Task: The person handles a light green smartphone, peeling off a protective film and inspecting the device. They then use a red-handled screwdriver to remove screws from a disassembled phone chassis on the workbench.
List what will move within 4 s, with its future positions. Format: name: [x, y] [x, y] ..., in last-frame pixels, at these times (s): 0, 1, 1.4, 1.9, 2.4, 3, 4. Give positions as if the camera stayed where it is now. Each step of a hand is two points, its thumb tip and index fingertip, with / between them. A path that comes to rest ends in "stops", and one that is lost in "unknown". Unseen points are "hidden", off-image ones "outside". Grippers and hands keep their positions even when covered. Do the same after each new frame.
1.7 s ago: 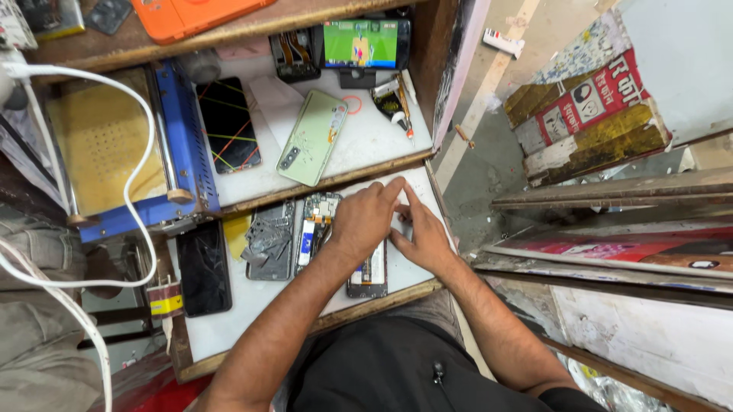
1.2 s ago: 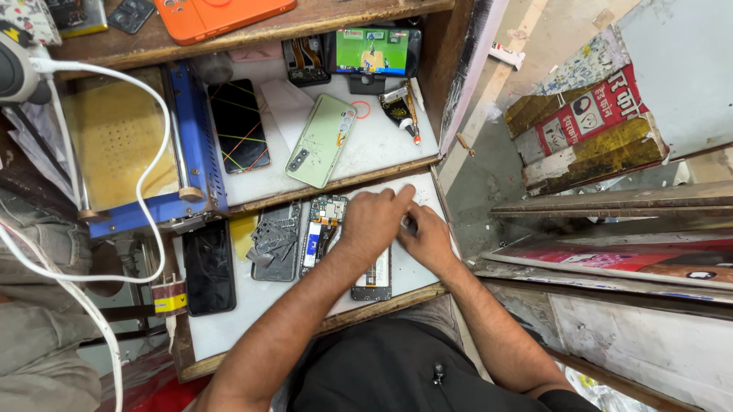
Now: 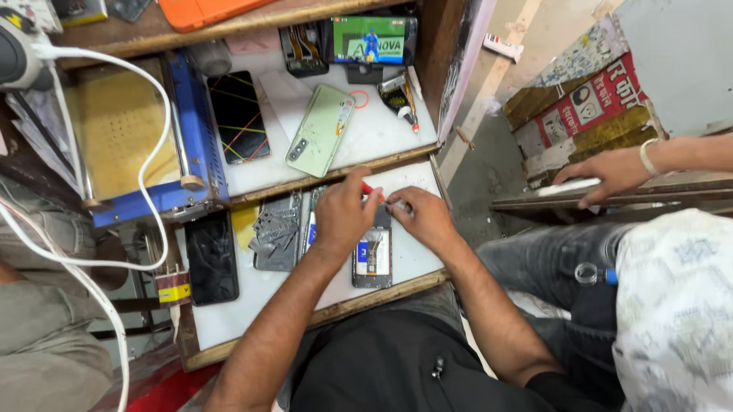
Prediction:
red-handled screwdriver: [372, 192] [290, 279] [294, 275] [292, 275] [291, 276] [285, 280] [371, 250]
left hand: [381, 189]/[368, 167] [300, 275]/[277, 263] [305, 269]/[281, 257] [303, 271]/[280, 259] [302, 270]/[279, 258] [292, 275]/[268, 260] [384, 289]/[379, 256]
right hand: [387, 209]/[388, 197] [390, 199]/[394, 197] [389, 199]/[393, 196] [392, 201]/[396, 196] [365, 175]/[371, 169] [354, 149]/[352, 143] [348, 209]/[363, 198]

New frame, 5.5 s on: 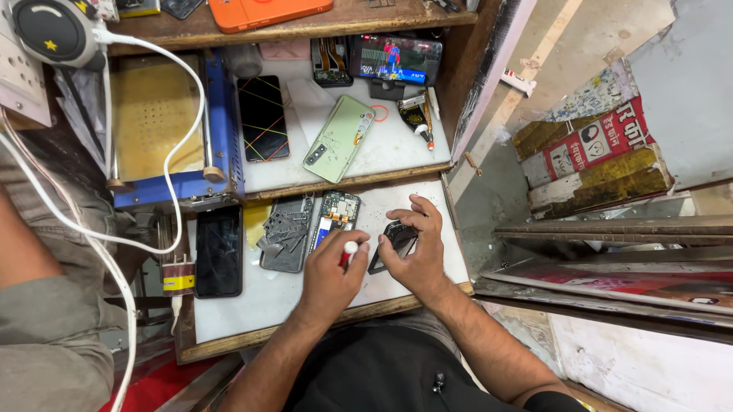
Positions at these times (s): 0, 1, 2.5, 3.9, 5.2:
red-handled screwdriver: [347, 253] [365, 253] [348, 247] [385, 262] [271, 292]
left hand: [366, 248]/[364, 237] [376, 250]/[380, 228] [367, 238]/[366, 238] [387, 267]/[390, 246] [215, 209]/[192, 207]
right hand: [382, 236]/[405, 221] [386, 238]/[387, 218] [392, 242]/[399, 223] [398, 232]/[401, 211] [386, 237]/[395, 224]

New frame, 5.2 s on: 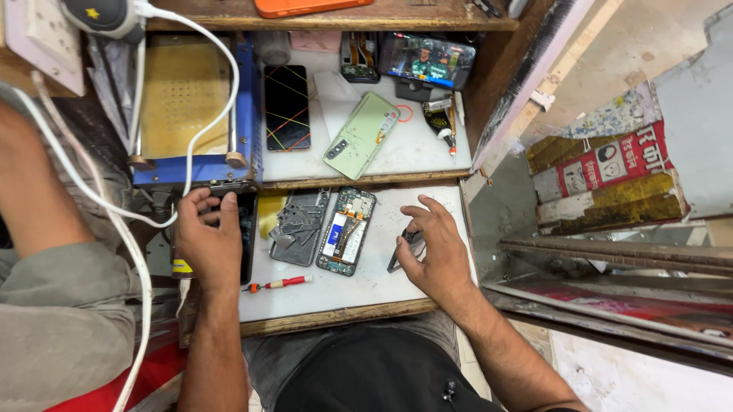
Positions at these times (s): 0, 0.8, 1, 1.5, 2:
left hand: [232, 194]/[209, 191] [391, 224]/[391, 212] [390, 222]/[390, 212] [394, 229]/[398, 216] [392, 230]/[396, 220]

